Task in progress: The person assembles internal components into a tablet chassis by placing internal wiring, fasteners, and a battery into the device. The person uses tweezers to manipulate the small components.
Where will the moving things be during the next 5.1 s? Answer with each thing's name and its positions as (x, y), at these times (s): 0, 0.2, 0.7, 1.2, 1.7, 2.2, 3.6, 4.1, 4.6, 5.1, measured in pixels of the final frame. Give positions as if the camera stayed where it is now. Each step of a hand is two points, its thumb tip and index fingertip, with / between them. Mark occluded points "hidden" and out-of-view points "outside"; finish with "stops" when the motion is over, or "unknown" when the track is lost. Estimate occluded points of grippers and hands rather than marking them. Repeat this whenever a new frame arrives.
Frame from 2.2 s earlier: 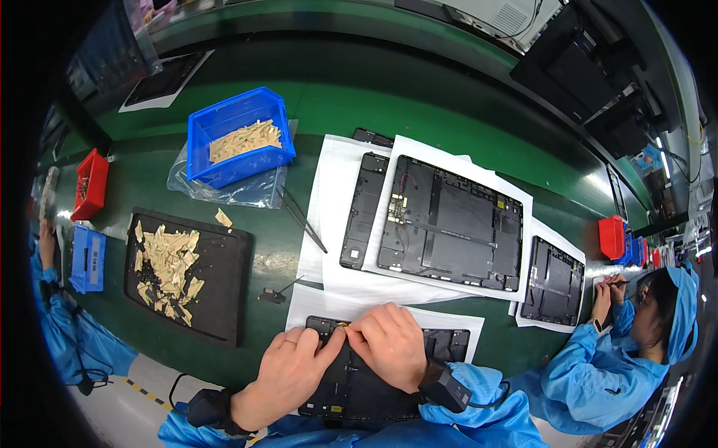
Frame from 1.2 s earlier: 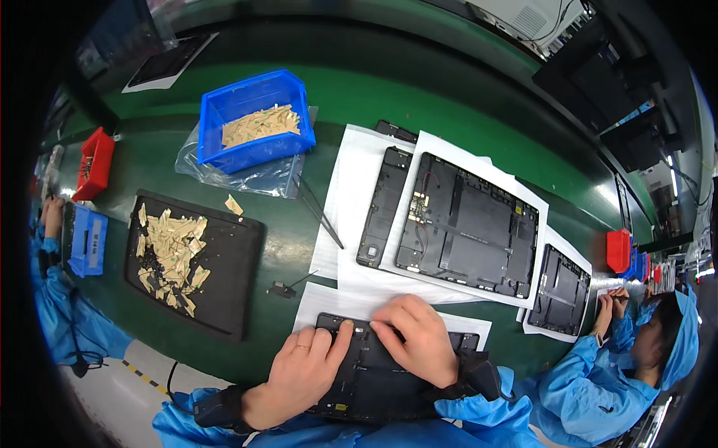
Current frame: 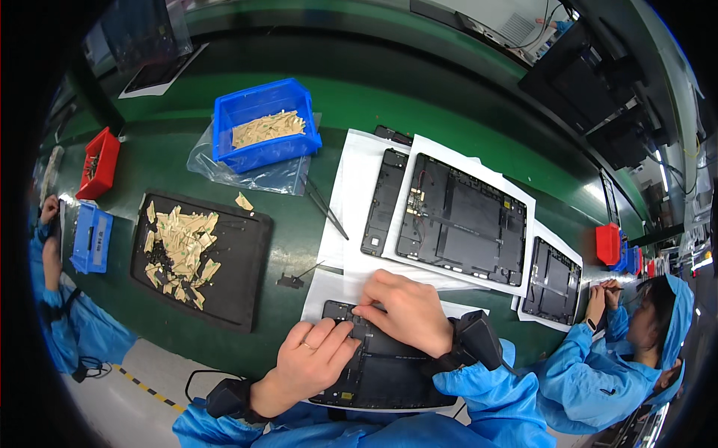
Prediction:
black tablet chassis on foam sheet: (384, 356) (384, 356) (420, 371) (462, 106) (414, 69) stops
small flex antenna with wire: (291, 281) (291, 281) (291, 281) (291, 281) (299, 281) (351, 316) (360, 337) (354, 323) (333, 305) (314, 269)
left hand: (350, 346)/(348, 342) (347, 351)/(346, 342) (319, 367)/(283, 317) (247, 240)/(235, 212) (298, 287)/(292, 275) (326, 321)/(327, 313) (349, 349)/(348, 338) (328, 338)/(341, 326) (318, 318)/(320, 307) (286, 250)/(287, 248)
right hand: (358, 310)/(370, 306) (356, 313)/(365, 306) (420, 361)/(442, 326) (530, 150)/(527, 144) (475, 157)/(476, 146) (360, 334)/(357, 322) (370, 337)/(371, 327) (361, 335)/(362, 326) (346, 317)/(350, 307) (344, 276)/(346, 269)

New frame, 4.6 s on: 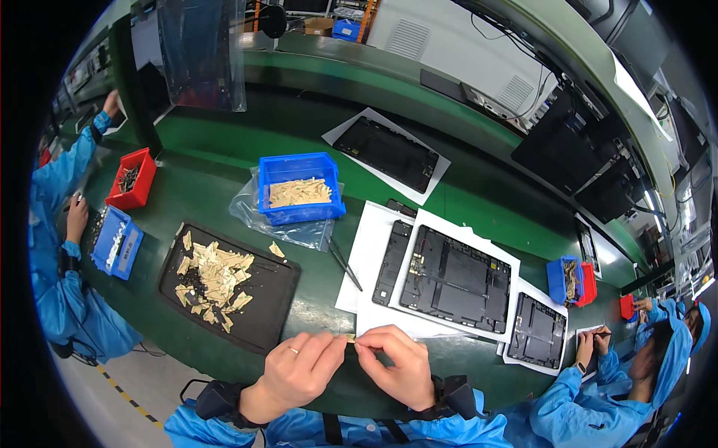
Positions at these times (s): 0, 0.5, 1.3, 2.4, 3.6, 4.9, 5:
black tablet chassis on foam sheet: (537, 333) (537, 333) (537, 333) (537, 333) (521, 339) (518, 378) (517, 381)
small flex antenna with wire: (350, 338) (339, 308) (338, 297) (314, 299) (415, 398) (516, 394) (517, 396)
left hand: (336, 348)/(341, 338) (320, 291)/(321, 290) (329, 301)/(327, 290) (300, 305)/(302, 279) (412, 396)/(417, 390) (517, 393)/(519, 392) (517, 396)/(520, 395)
right hand: (359, 349)/(363, 341) (362, 315)/(364, 310) (347, 297)/(348, 290) (361, 198)/(366, 201) (550, 357)/(553, 362) (539, 415)/(529, 403) (536, 414)/(526, 402)

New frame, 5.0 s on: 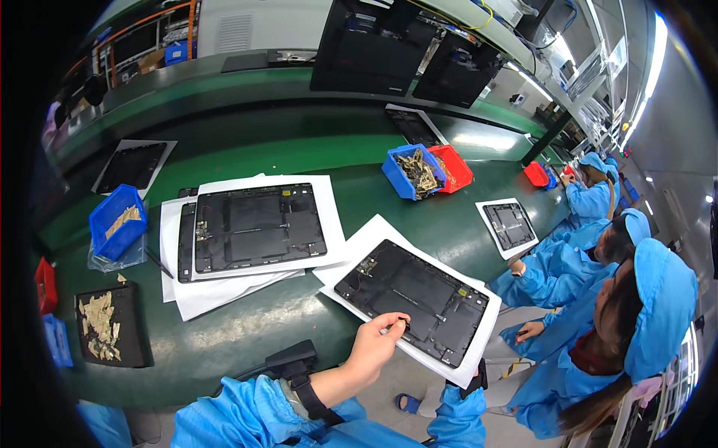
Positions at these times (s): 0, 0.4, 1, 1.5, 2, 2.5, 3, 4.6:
black tablet chassis on foam sheet: (413, 302) (436, 327) (314, 298) (266, 215) (313, 180) (267, 293) (205, 349) (237, 372)
black tablet chassis: hidden hidden hidden hidden (244, 206) (244, 206) (262, 185) (405, 277)
white foam sheet: (363, 244) (363, 244) (363, 244) (363, 244) (363, 244) (363, 244) (363, 244) (386, 239)
small flex antenna with wire: (405, 323) (416, 348) (275, 331) (227, 242) (218, 242) (231, 325) (176, 372) (197, 393)
left hand: (404, 322)/(411, 320) (410, 346)/(417, 344) (277, 329)/(282, 327) (230, 243)/(234, 237) (218, 242)/(221, 237) (227, 328)/(229, 324) (176, 368)/(177, 368) (191, 386)/(193, 389)
right hand: (464, 328)/(446, 319) (461, 293)/(447, 286) (368, 312)/(369, 295) (314, 191)/(320, 182) (345, 204)/(331, 196) (322, 319)/(325, 309) (284, 171)/(302, 164) (442, 255)/(446, 256)

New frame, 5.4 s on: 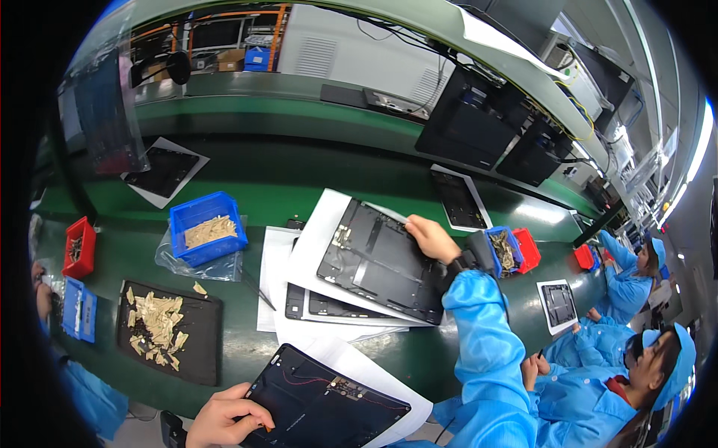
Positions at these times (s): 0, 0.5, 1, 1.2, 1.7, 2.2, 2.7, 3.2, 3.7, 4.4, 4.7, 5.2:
black tablet chassis on foam sheet: (320, 405) (322, 386) (337, 385) (347, 384) (334, 383) stops
black tablet chassis: (384, 261) (375, 273) stops
white foam sheet: (365, 252) (362, 267) stops
small flex antenna with wire: (267, 427) (291, 398) (252, 408) (264, 415) (306, 382) (318, 382) (326, 371) (315, 366) (320, 362) (305, 357) stops
left hand: (263, 421)/(269, 421) (287, 397)/(296, 396) (257, 407)/(255, 409) (258, 411)/(261, 410) (299, 388)/(295, 359) (308, 392)/(296, 349) (307, 407)/(304, 387) (291, 365)/(292, 363) (291, 386)/(294, 374) (285, 380)/(289, 365) stops
right hand: (406, 226)/(406, 226) (376, 367)/(363, 345) (400, 375)/(400, 354) (407, 387)/(410, 364) (383, 384)/(386, 366) (334, 382)/(333, 377) (337, 371)/(339, 372) (329, 364)/(330, 367) (330, 361)/(330, 364) (318, 357)/(323, 358) stops

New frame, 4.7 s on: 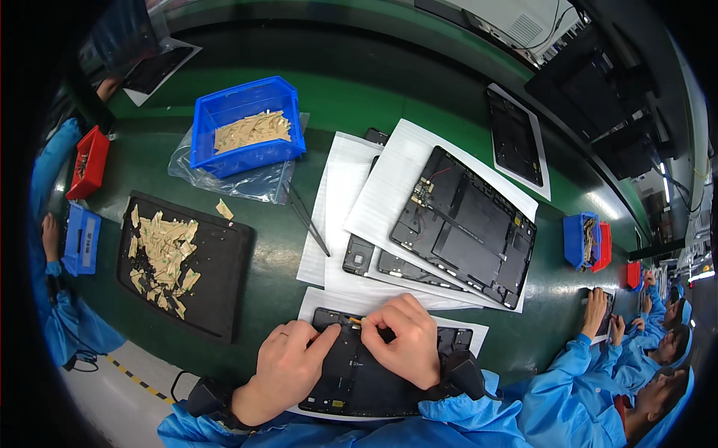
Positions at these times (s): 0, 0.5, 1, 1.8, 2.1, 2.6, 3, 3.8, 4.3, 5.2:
black tablet chassis on foam sheet: (384, 364) (384, 364) (384, 364) (384, 364) (384, 364) (384, 364) (384, 364) (384, 364) (392, 371) outside
black tablet chassis on foam sheet: (516, 137) (516, 137) (516, 137) (516, 137) (516, 137) (516, 137) (516, 137) (516, 137) (516, 137) (458, 110)
left hand: (322, 346)/(335, 330) (322, 346)/(336, 329) (318, 348)/(339, 328) (323, 344)/(349, 325) (328, 351)/(357, 325) (325, 353)/(341, 320) (323, 344)/(326, 330) (339, 364)/(339, 354) (312, 351)/(297, 325) (349, 370)/(352, 364)
right hand: (369, 322)/(376, 324) (368, 320)/(375, 324) (364, 325)/(372, 325) (377, 319)/(391, 309) (378, 318)/(390, 314) (377, 322)/(387, 317) (354, 318)/(359, 315) (348, 320)/(358, 312) (369, 340)/(377, 330) (399, 12)/(394, 27)

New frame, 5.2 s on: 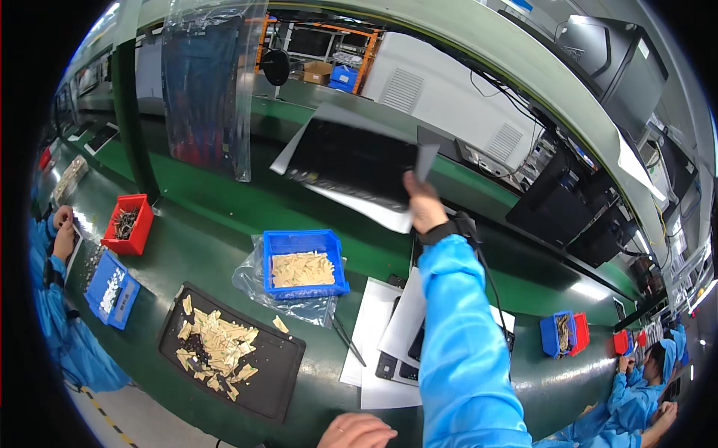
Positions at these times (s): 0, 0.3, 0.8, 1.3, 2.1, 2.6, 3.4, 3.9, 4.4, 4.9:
black tablet chassis on foam sheet: (353, 160) (301, 194) stops
black tablet chassis on foam sheet: (443, 245) (438, 240) (422, 240) (436, 213) (393, 440) (393, 442) (394, 436) stops
small flex antenna with wire: hidden hidden hidden hidden hidden hidden hidden hidden (228, 326) (379, 433)
left hand: (382, 439)/(387, 433) outside/(399, 441) (386, 445)/(393, 437) (386, 434)/(383, 408) (356, 429)/(339, 392) (360, 418)/(362, 411) (249, 328)/(242, 323) (236, 324)/(232, 318) (231, 337)/(236, 334) outside
right hand: (412, 172)/(406, 180) (454, 247)/(470, 243) (446, 255)/(456, 254) (468, 227)/(465, 225) outside (397, 418)/(386, 407) (396, 413)/(387, 405) (394, 413)/(386, 405) (386, 426)/(381, 409) (387, 427)/(382, 413)

